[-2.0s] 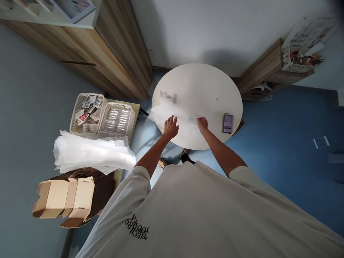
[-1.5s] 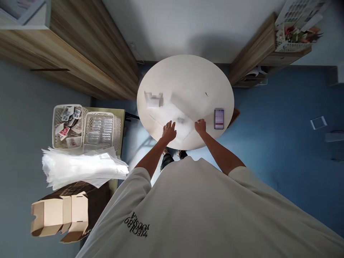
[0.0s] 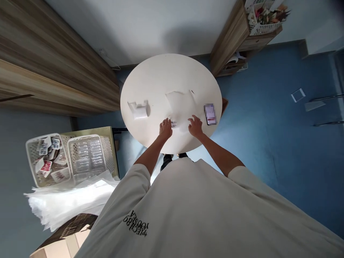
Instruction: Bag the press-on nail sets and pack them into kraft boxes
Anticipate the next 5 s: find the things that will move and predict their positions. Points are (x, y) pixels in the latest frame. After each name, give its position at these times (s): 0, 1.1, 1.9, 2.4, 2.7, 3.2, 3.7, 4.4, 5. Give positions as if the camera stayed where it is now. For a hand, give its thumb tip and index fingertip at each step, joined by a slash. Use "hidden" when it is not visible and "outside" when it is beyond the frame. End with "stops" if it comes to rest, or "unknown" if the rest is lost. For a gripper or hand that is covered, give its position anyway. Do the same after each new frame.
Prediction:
white foam wrapping sheet: (182, 111) (173, 116) (174, 117) (172, 115) (172, 114) (172, 114) (171, 114) (172, 120) (170, 115)
left hand: (172, 130)/(172, 119) (175, 132)/(174, 122) (177, 138)/(174, 129) (170, 130)/(170, 130) (169, 128)/(169, 128) (170, 129)/(173, 124) (173, 132)/(176, 125) (173, 136)/(174, 131) (170, 133)/(173, 125)
right hand: (191, 125)/(189, 120) (186, 138)/(182, 133) (186, 135)/(184, 135) (185, 128)/(184, 125) (181, 134)/(179, 133) (182, 132)/(177, 127) (183, 132)/(177, 127) (180, 134)/(177, 132) (177, 123)/(175, 121)

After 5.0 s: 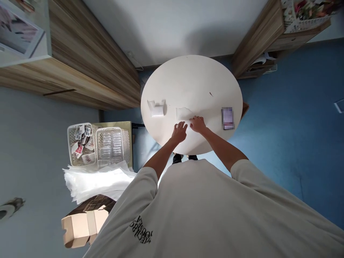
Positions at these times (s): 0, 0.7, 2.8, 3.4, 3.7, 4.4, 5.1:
white foam wrapping sheet: (185, 116) (190, 120) (184, 118) (189, 117) (190, 118) (189, 119) (186, 127)
left hand: (183, 133)/(187, 126) (186, 137)/(190, 129) (181, 127)/(177, 126) (186, 129)/(185, 124) (188, 129)/(188, 124) (182, 132)/(187, 126) (182, 138)/(186, 133)
right hand: (191, 124)/(190, 122) (200, 127)/(203, 125) (188, 133)/(188, 124) (190, 134)/(188, 124) (191, 131)/(189, 124) (194, 133)/(189, 125) (191, 137)/(189, 131)

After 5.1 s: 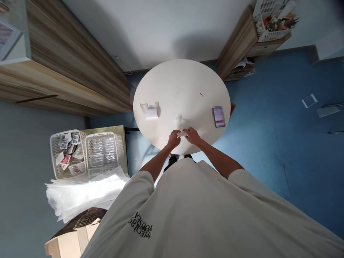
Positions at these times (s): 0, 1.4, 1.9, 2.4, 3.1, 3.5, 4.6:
white foam wrapping sheet: (181, 127) (182, 127) (175, 116) (163, 110) stops
left hand: (178, 138)/(181, 132) (182, 139)/(179, 129) (172, 129)/(170, 121) (158, 126)/(158, 116) (157, 126)/(158, 116) (165, 133)/(163, 123) (133, 202)/(131, 196)
right hand: (186, 136)/(183, 130) (183, 130)/(184, 129) (178, 119)/(179, 119) (166, 113)/(167, 113) (170, 120)/(168, 116) (180, 128)/(178, 123) (138, 187)/(132, 186)

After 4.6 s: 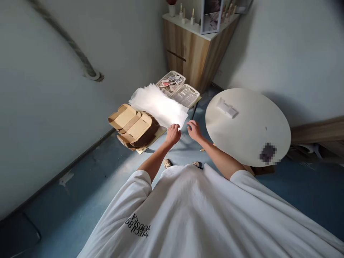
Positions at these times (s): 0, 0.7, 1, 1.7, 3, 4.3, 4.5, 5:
kraft cardboard folding box: (130, 123) (133, 123) (132, 122) (128, 119) (240, 114) (241, 130) stops
left hand: (179, 131)/(180, 128) (141, 136)/(139, 135) (137, 136)/(139, 136) (129, 132)/(134, 129) (228, 129)/(237, 125) (227, 135)/(232, 135) (226, 136)/(232, 132) (232, 133)/(232, 131)
right hand: (189, 128)/(185, 125) (148, 130)/(145, 128) (145, 130)/(143, 130) (139, 122)/(137, 123) (243, 132)/(240, 124) (236, 144)/(234, 140) (237, 144)/(238, 141) (240, 139)/(240, 139)

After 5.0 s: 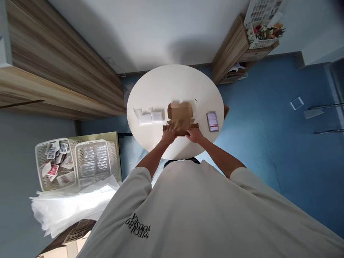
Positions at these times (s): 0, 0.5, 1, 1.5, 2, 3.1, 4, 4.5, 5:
kraft cardboard folding box: (181, 119) (181, 119) (180, 120) (182, 124) stops
left hand: (176, 137)/(175, 131) (175, 138)/(176, 131) (175, 138)/(175, 132) (174, 138)/(176, 134) (174, 139)/(175, 134) (169, 136)/(171, 129) (175, 135)/(172, 133) (172, 133)/(172, 132) (172, 133)/(172, 131)
right hand: (187, 135)/(187, 132) (181, 117)/(181, 109) (179, 119)/(180, 112) (178, 132)/(182, 118) (179, 143)/(182, 123) (183, 140)/(180, 122) (183, 143)/(179, 123) (182, 141)/(179, 122) (182, 140)/(178, 123)

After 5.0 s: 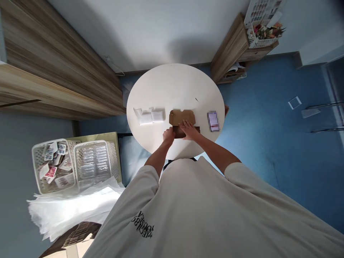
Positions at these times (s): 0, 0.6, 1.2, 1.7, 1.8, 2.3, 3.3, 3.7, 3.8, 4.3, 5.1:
left hand: (172, 133)/(173, 131) (177, 139)/(179, 126) (177, 139)/(179, 126) (177, 139)/(178, 125) (177, 139)/(178, 125) (177, 139)/(179, 126) (177, 139)/(179, 126) (177, 139)/(179, 125) (177, 139)/(179, 126) (155, 118)/(152, 114) (159, 120)/(157, 115)
right hand: (183, 140)/(179, 123) (183, 140)/(180, 124) (197, 135)/(195, 125) (193, 132)/(191, 123) (190, 132)/(191, 122) (190, 131)/(192, 133) (190, 131)/(191, 131) (185, 138)/(184, 125) stops

